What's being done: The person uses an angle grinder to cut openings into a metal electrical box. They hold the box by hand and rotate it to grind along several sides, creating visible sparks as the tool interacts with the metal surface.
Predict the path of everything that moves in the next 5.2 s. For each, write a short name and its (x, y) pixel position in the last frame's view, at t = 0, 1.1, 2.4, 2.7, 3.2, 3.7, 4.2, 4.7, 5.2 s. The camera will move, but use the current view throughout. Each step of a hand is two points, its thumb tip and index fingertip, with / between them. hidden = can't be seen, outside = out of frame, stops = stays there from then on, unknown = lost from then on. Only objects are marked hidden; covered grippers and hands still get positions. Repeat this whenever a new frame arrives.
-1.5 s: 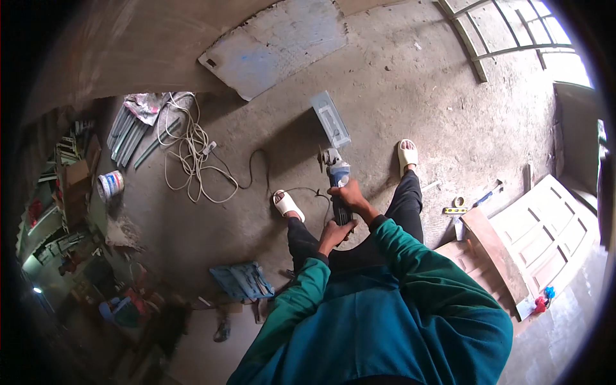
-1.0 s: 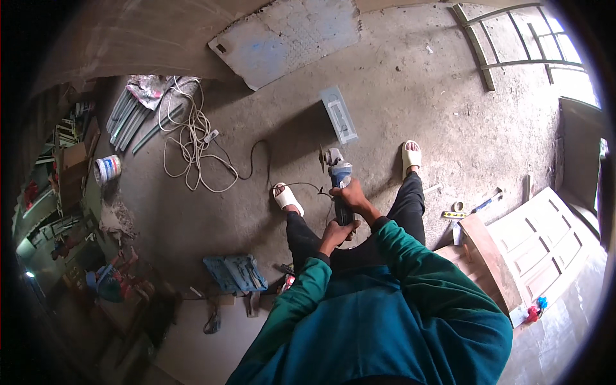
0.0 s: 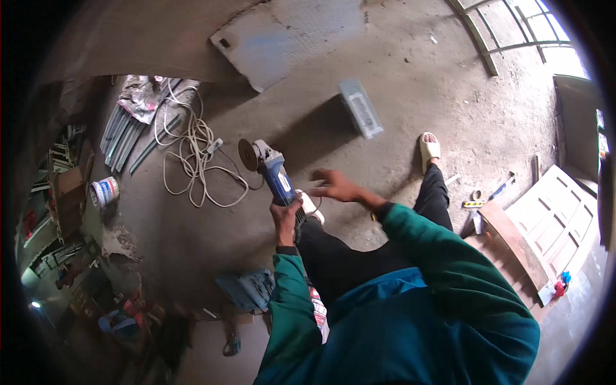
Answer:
blue corded angle grinder: (276, 179) (281, 112) (333, 128) stops
gray metal electrical box: (358, 110) (358, 110) (356, 117) (348, 114) (370, 146) (368, 152) (370, 151) (372, 151) (375, 149)
left hand: (298, 199)/(291, 193) (280, 127)/(274, 125) (346, 151)/(327, 129) (328, 127)/(317, 115) (330, 115)/(332, 114) (333, 114)/(328, 118) (337, 113)/(330, 117) (340, 113)/(330, 116) (344, 113)/(335, 115)
right hand: (315, 193)/(316, 177) (382, 149)/(391, 132) (343, 141)/(347, 137) (368, 132)/(376, 120) (397, 137)/(382, 135) (395, 144)/(382, 145) (398, 144)/(387, 144) stops

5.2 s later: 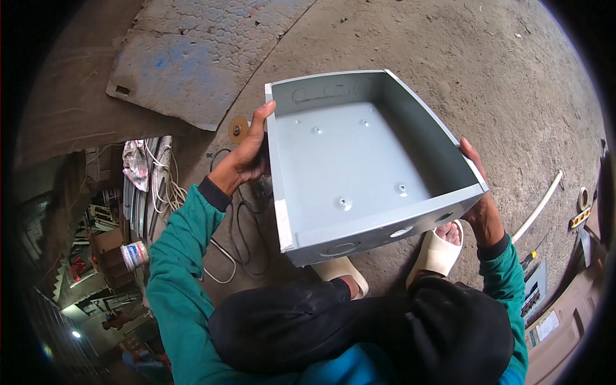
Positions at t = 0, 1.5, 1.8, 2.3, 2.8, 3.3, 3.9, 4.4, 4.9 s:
gray metal electrical box: (362, 164) (362, 141) (369, 124) (357, 151) (351, 157) (355, 154) (355, 152) (366, 135) (388, 128)
left hand: (272, 101)/(297, 120) (296, 116)/(299, 99) (297, 113)/(300, 94) (280, 71)/(295, 97) (270, 73)/(293, 83) (276, 73)/(295, 82) (275, 78)/(289, 89) (290, 140)/(294, 102) (325, 169)/(314, 119)
right hand: (463, 139)/(437, 148) (396, 223)/(403, 206) (407, 229)/(418, 175) (476, 175)/(437, 170) (481, 171)/(439, 166) (479, 168)/(439, 166) (480, 169)/(440, 164) (428, 211)/(420, 157) (448, 169)/(444, 152)

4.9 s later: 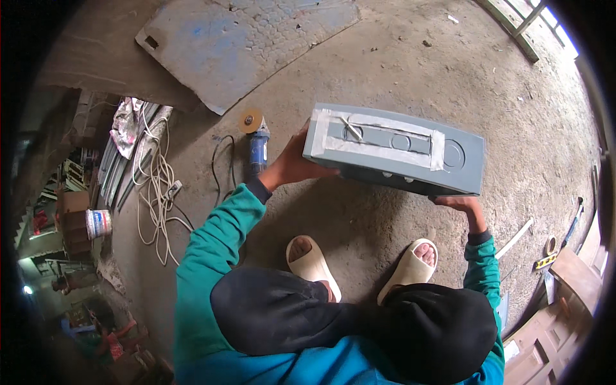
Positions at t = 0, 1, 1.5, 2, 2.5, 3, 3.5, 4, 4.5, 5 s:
blue corded angle grinder: (258, 149) (258, 149) (258, 149) (258, 149) (258, 149) (258, 149) (259, 148) (255, 154) (383, 302) (456, 318)
gray metal electrical box: (395, 152) (405, 165) (399, 171) (403, 168) (394, 159) (413, 144) (376, 151) (381, 122) stops
left hand: (335, 174)/(336, 128) (341, 188)/(336, 146) (340, 189)/(338, 151) (340, 190)/(336, 147) (340, 145)/(345, 116) (319, 102)/(319, 88) (263, 162)/(249, 157) (273, 190)/(263, 187) outside/(360, 332) outside/(403, 368)
right hand: (435, 199)/(434, 184) (438, 191)/(439, 175) (440, 190)/(441, 172) (443, 191)/(445, 174) (422, 212)/(427, 194) (401, 217)/(403, 209) (422, 209)/(427, 189) (500, 235)/(514, 256) (324, 350)/(358, 324) (413, 347)/(432, 326)

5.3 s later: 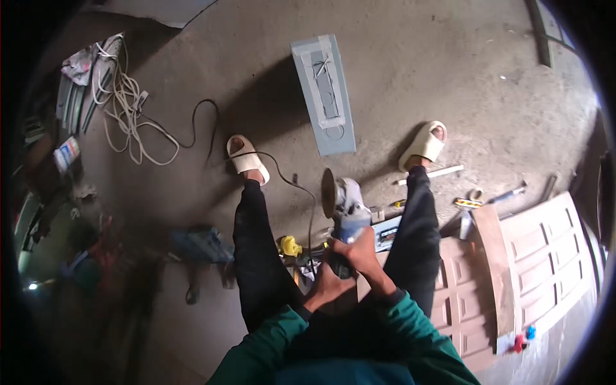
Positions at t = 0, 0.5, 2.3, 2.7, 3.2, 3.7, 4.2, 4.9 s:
blue corded angle grinder: (348, 227) (390, 233) (363, 150) (364, 151) (368, 153) (354, 153) (360, 153) (363, 157)
left hand: (360, 275)/(343, 249) (382, 281)/(366, 245) (346, 141)/(344, 141) stops
right hand: (334, 239)/(342, 234) (375, 235)/(379, 225) (373, 170)/(380, 154) (376, 169)/(384, 156) (378, 168)/(383, 152) (374, 169)/(377, 153) (378, 169)/(381, 149) (381, 173)/(386, 162)

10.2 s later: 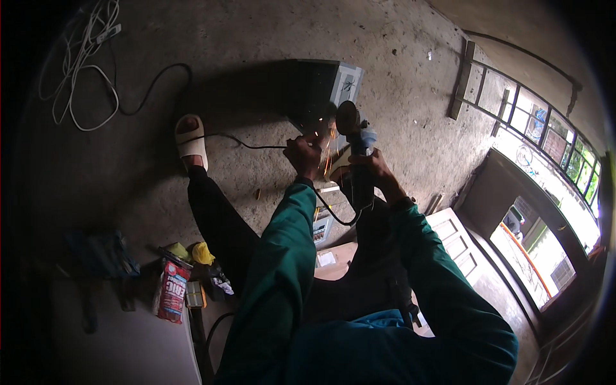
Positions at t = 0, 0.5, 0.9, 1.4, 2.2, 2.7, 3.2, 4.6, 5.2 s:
blue corded angle grinder: (359, 146) (360, 140) (359, 142) (361, 152) (361, 138) (356, 132) (359, 134) (362, 130) (365, 133)
gray metal electrical box: (326, 100) (324, 99) (324, 98) (324, 99) (323, 97) (315, 95) (319, 93) (320, 95) (324, 94)
right hand: (352, 158)/(351, 157) (355, 155)/(354, 152) (355, 156)/(354, 152) (359, 168)/(358, 163) (357, 154)/(354, 149) (357, 153)/(353, 145) (356, 151)/(355, 148) (360, 145)/(357, 142) (366, 149)/(362, 146)

